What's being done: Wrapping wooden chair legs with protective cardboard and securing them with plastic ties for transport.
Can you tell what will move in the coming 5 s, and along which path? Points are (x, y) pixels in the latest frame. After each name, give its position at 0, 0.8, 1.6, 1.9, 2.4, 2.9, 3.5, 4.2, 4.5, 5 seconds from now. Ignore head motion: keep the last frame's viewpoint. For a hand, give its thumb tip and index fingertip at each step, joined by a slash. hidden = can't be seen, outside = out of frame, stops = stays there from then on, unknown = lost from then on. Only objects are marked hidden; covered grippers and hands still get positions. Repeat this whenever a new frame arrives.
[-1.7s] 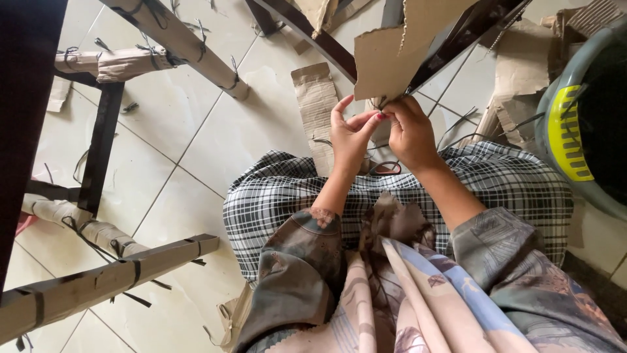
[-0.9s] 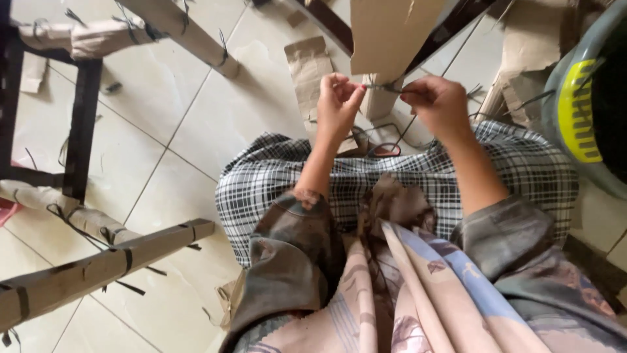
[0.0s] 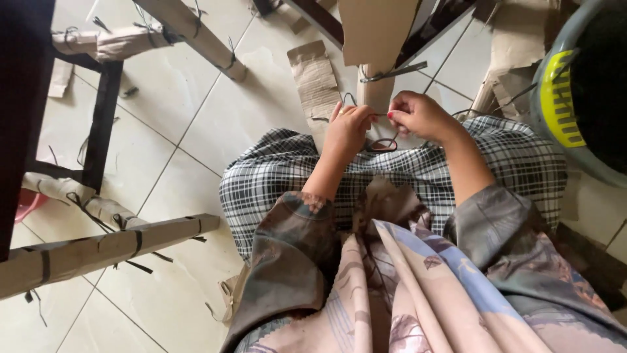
black plastic tie: (381, 116) (471, 38) (439, 21) (422, 25) (411, 32) (350, 29) (352, 37) (367, 49) (388, 53) (378, 73)
left hand: (373, 118)/(373, 118) (370, 74)/(357, 44) (359, 73)/(355, 58) (357, 69)/(344, 47) (338, 44)/(318, 30) (334, 21)/(347, 28) (323, 67)/(335, 83) (377, 105)/(373, 101) (371, 52)/(381, 54) (372, 58)/(382, 51)
right hand: (392, 116)/(389, 113) (493, 47)/(502, 41) (451, 26)/(449, 34) (426, 30)/(422, 36) (422, 27)/(420, 31) (421, 26)/(421, 30) (406, 58)/(411, 53) (379, 79)/(374, 70) (394, 72)/(382, 73) (368, 102)/(377, 103)

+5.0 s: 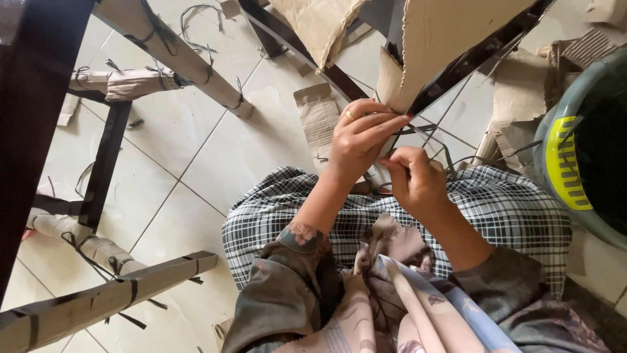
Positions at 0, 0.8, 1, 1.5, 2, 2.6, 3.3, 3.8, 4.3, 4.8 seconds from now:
black plastic tie: (399, 135) (387, 130) (378, 123) (379, 129) (375, 132) (382, 116) (389, 115) (386, 119) (385, 122) (385, 125)
left hand: (395, 124)/(406, 118) (392, 132)/(392, 135) (382, 128)/(383, 129) (370, 122)/(356, 101) (342, 126)/(352, 126) (305, 132)/(297, 134) (382, 121)/(380, 124) (382, 119)/(385, 117) (394, 133)/(388, 119) (388, 129)/(386, 124)
right hand: (386, 160)/(395, 160) (390, 135)/(395, 130) (394, 136)/(391, 136) (389, 141)/(388, 140) (383, 137)/(383, 136) (415, 101)/(412, 110) (416, 105)/(415, 109) (385, 143)/(389, 142) (385, 137)/(384, 144) (398, 132)/(397, 133)

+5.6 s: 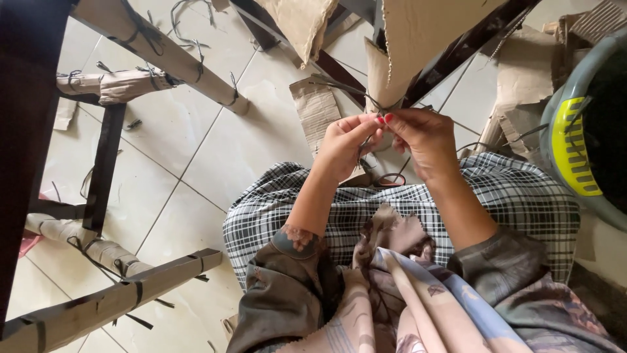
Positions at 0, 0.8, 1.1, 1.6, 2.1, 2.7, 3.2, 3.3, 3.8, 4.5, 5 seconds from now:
black plastic tie: hidden hidden hidden hidden hidden (360, 149) (388, 141) (399, 142) (392, 146) (503, 105) (469, 105)
left hand: (380, 121)/(381, 119) (377, 116)/(379, 123) (376, 116)/(379, 129) (367, 107)/(369, 112) (339, 100)/(333, 99) (395, 231)/(395, 207) (380, 188)/(373, 171) (385, 180)/(378, 153) (353, 148)/(363, 155) (345, 133)/(357, 131) (338, 136)/(345, 134)
right hand: (387, 115)/(389, 114) (388, 118)/(389, 114) (384, 121)/(387, 117) (400, 111)/(399, 117) (419, 103)/(418, 104) (374, 174)/(372, 164) (389, 155)/(387, 161) (397, 152)/(394, 159) (415, 146)/(412, 141) (526, 114)/(530, 109) (484, 110)/(487, 110)

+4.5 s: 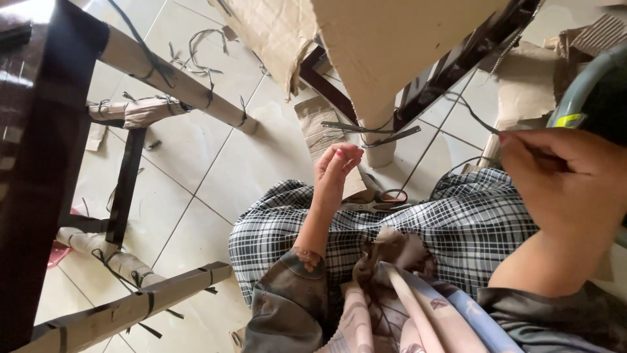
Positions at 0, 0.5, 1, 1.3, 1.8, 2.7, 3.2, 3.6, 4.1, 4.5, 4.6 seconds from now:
black plastic tie: (487, 126) (450, 128) (419, 94) (412, 99) (410, 95) (393, 132) (385, 142) (385, 133) (378, 133) (382, 134) (374, 129)
left hand: (341, 152)/(354, 149) (336, 154)/(343, 153) (307, 147)/(304, 137) (323, 111)/(297, 88) (338, 94)/(340, 92) (363, 140)/(382, 134) (385, 133)/(392, 125) (378, 120)/(374, 103) (347, 130)/(339, 114) (381, 134)/(381, 122) (359, 126)/(362, 122)
right hand: (509, 135)/(512, 130) (464, 133)/(467, 132) (427, 94)/(420, 97) (426, 91)/(415, 94) (423, 95)/(411, 97) (394, 156)/(382, 158) (395, 141)/(392, 132) (390, 128)/(385, 135) (396, 127)/(391, 135) (394, 130)/(389, 136) (390, 129)/(386, 136)

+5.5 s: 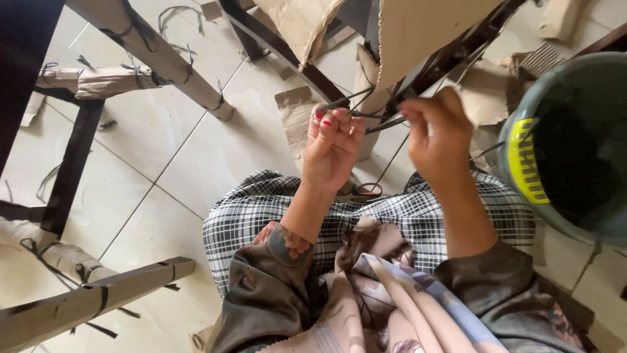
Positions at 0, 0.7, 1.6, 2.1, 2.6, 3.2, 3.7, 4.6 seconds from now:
black plastic tie: (366, 93) (367, 86) (377, 101) (375, 101) (376, 94) (378, 92) (385, 93) (385, 94)
left hand: (326, 124)/(320, 118) (307, 66)/(304, 62) (377, 97)/(381, 104) (377, 103)/(383, 97) (381, 98)/(376, 98) (371, 125)/(386, 99) (375, 100)/(360, 72) (354, 81)/(347, 89)
right hand: (407, 105)/(404, 110) (398, 112)/(395, 121) (392, 116)/(389, 127) (375, 118)/(371, 112) (389, 100)/(389, 102) (422, 87)/(394, 100) (402, 99)/(394, 98) (407, 102)/(403, 98)

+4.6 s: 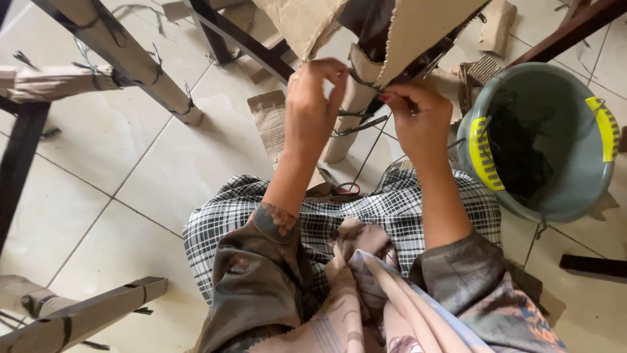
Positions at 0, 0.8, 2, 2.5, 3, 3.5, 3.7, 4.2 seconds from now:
black plastic tie: hidden (424, 174) (379, 155) (394, 143) (367, 131) (375, 145) (372, 142) (368, 136)
corrugated cardboard strip: (272, 132) (272, 132) (272, 132) (260, 144) (252, 154) (247, 153) stops
left hand: (342, 75)/(336, 81) (385, 241)/(386, 217) (348, 199)/(340, 182) (338, 187)/(315, 173) (311, 186)/(312, 185) (308, 166)/(292, 158) (312, 169)/(298, 159) (312, 165)/(297, 156)
right hand: (388, 96)/(384, 92) (446, 202)/(442, 187) (388, 153)/(391, 152) (410, 143)/(408, 140) (372, 135)/(370, 133) (380, 158)/(387, 150) (379, 149)/(381, 140) (373, 137)/(370, 133)

